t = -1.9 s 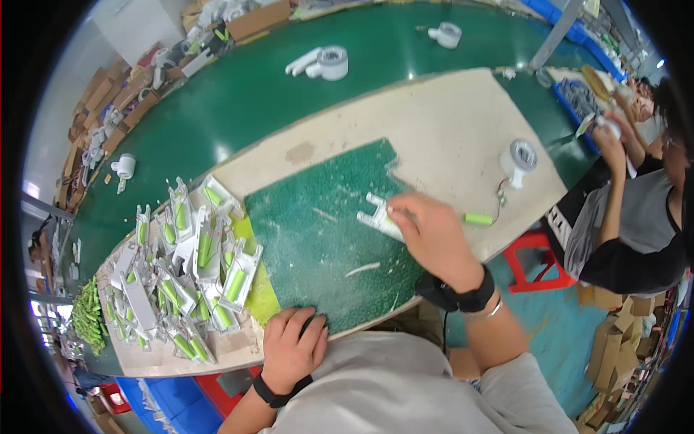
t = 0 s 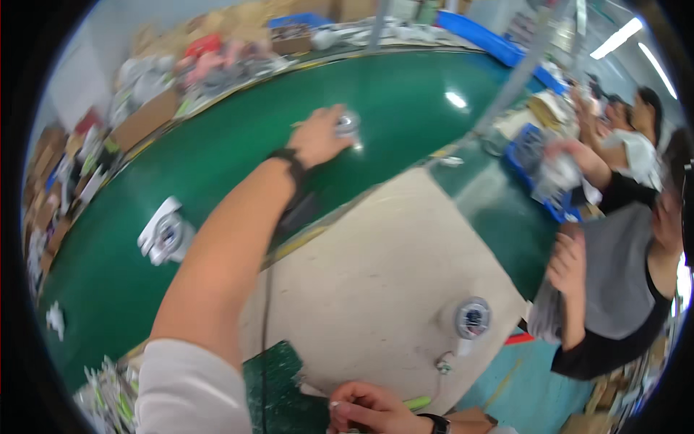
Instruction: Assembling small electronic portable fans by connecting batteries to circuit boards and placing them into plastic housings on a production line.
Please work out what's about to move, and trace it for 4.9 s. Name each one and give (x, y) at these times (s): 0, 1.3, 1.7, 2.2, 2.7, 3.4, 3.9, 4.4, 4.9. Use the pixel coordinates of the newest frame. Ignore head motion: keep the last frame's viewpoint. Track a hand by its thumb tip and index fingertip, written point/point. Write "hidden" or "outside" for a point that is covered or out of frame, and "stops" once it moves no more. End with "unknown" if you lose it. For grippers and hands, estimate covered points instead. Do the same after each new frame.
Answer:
white round fan head with wired circuit board: (346, 124) outside outside outside outside outside outside outside outside
left hand: (349, 143)/(339, 107) outside/(249, 428) outside/(246, 424) outside outside outside outside outside outside
right hand: (339, 400)/(334, 404) outside outside outside outside outside outside outside outside

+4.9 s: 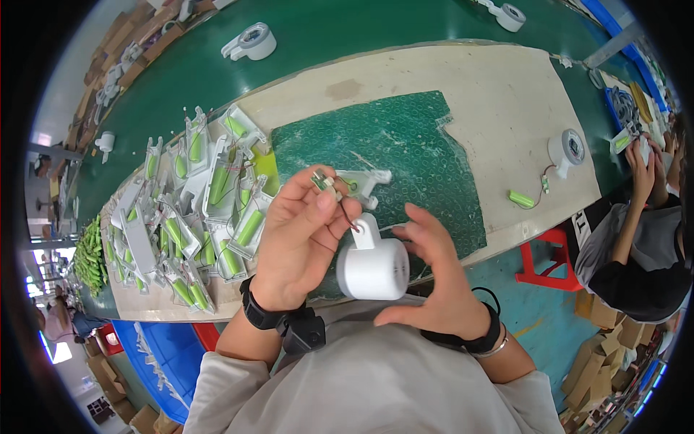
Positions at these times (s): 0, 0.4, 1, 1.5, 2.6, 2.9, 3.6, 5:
white round fan head with wired circuit board: (374, 268) (390, 283) (418, 338) (422, 313) (328, 32) (280, 21) (215, 39) (215, 39)
white handle housing with green battery: (358, 186) (356, 175) (321, 238) (343, 224) (258, 41) (251, 22) (191, 50) (191, 50)
white handle housing with green battery: (241, 127) (241, 127) (241, 127) (241, 127) (241, 127) (241, 127) (241, 127) (244, 159)
left hand: (324, 195)/(328, 168) (319, 201)/(321, 170) (260, 323)/(258, 242) (283, 279)/(288, 209) outside (241, 10)/(242, 16) (286, 237)/(277, 204) (268, 282)/(251, 260)
right hand: (380, 313)/(402, 225) (420, 295)/(387, 231) (503, 287)/(369, 290) (507, 267)/(377, 273) (449, 190)/(410, 198) (428, 203)/(406, 207) unknown

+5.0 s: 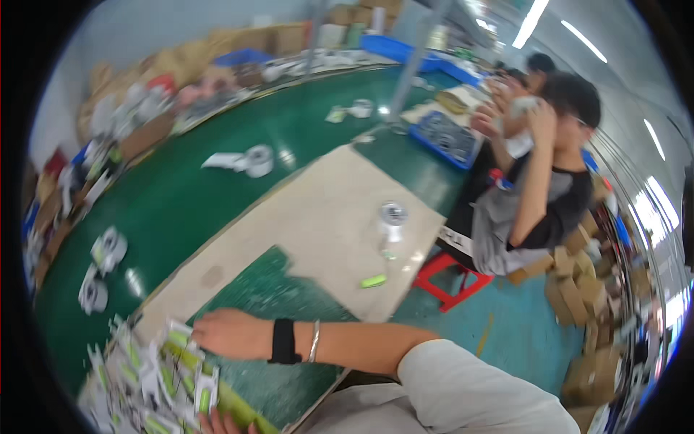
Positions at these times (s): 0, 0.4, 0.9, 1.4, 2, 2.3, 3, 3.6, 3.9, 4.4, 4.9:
white handle housing with green battery: (180, 337) (241, 357) stops
left hand: (249, 426)/(226, 414) (249, 414)/(224, 400) (250, 418)/(222, 402) (250, 415)/(224, 401) (251, 414)/(226, 400) (249, 413)/(227, 399) (249, 414)/(225, 401) (252, 413)/(232, 400) stops
right hand: (214, 343)/(210, 339) (246, 326)/(237, 327) (295, 372)/(289, 356) (315, 368)/(310, 352) (316, 369)/(309, 351) (315, 366)/(310, 350) (320, 372)/(314, 354) (321, 367)/(317, 352) stops

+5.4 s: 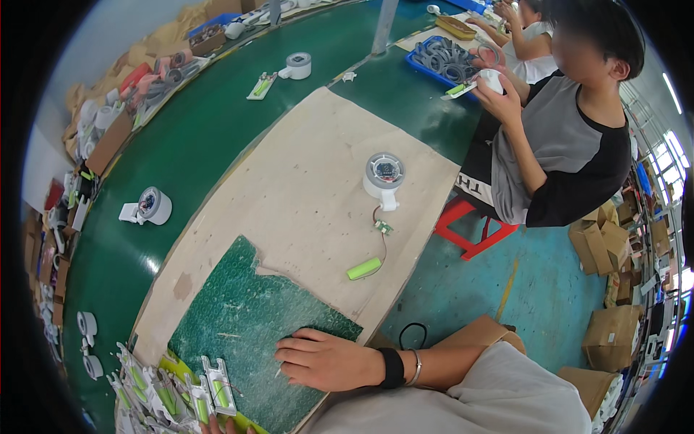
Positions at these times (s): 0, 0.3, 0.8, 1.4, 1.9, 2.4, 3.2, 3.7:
left hand: (247, 428)/(228, 420) (247, 428)/(227, 421) (247, 428)/(228, 421) (249, 428)/(229, 419) (251, 428)/(232, 418) (263, 424)/(243, 418) stops

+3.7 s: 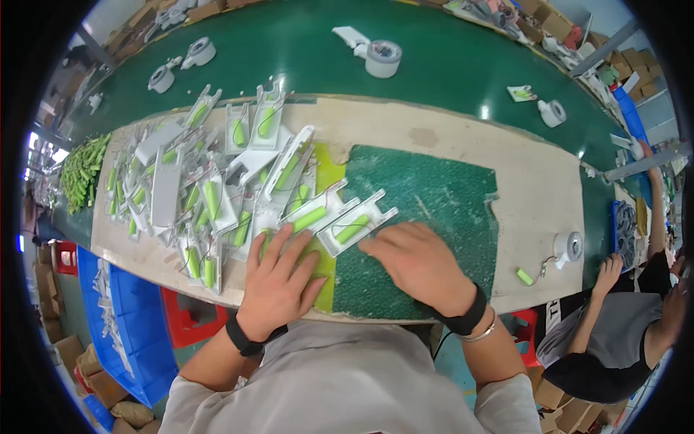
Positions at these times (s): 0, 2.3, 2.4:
white handle housing with green battery: (355, 227) (416, 195) (415, 194)
left hand: (317, 281)/(314, 257) (410, 216)/(410, 210) (411, 215)/(411, 211)
right hand: (393, 253)/(373, 240) (424, 219)/(428, 209) (424, 219)/(428, 209)

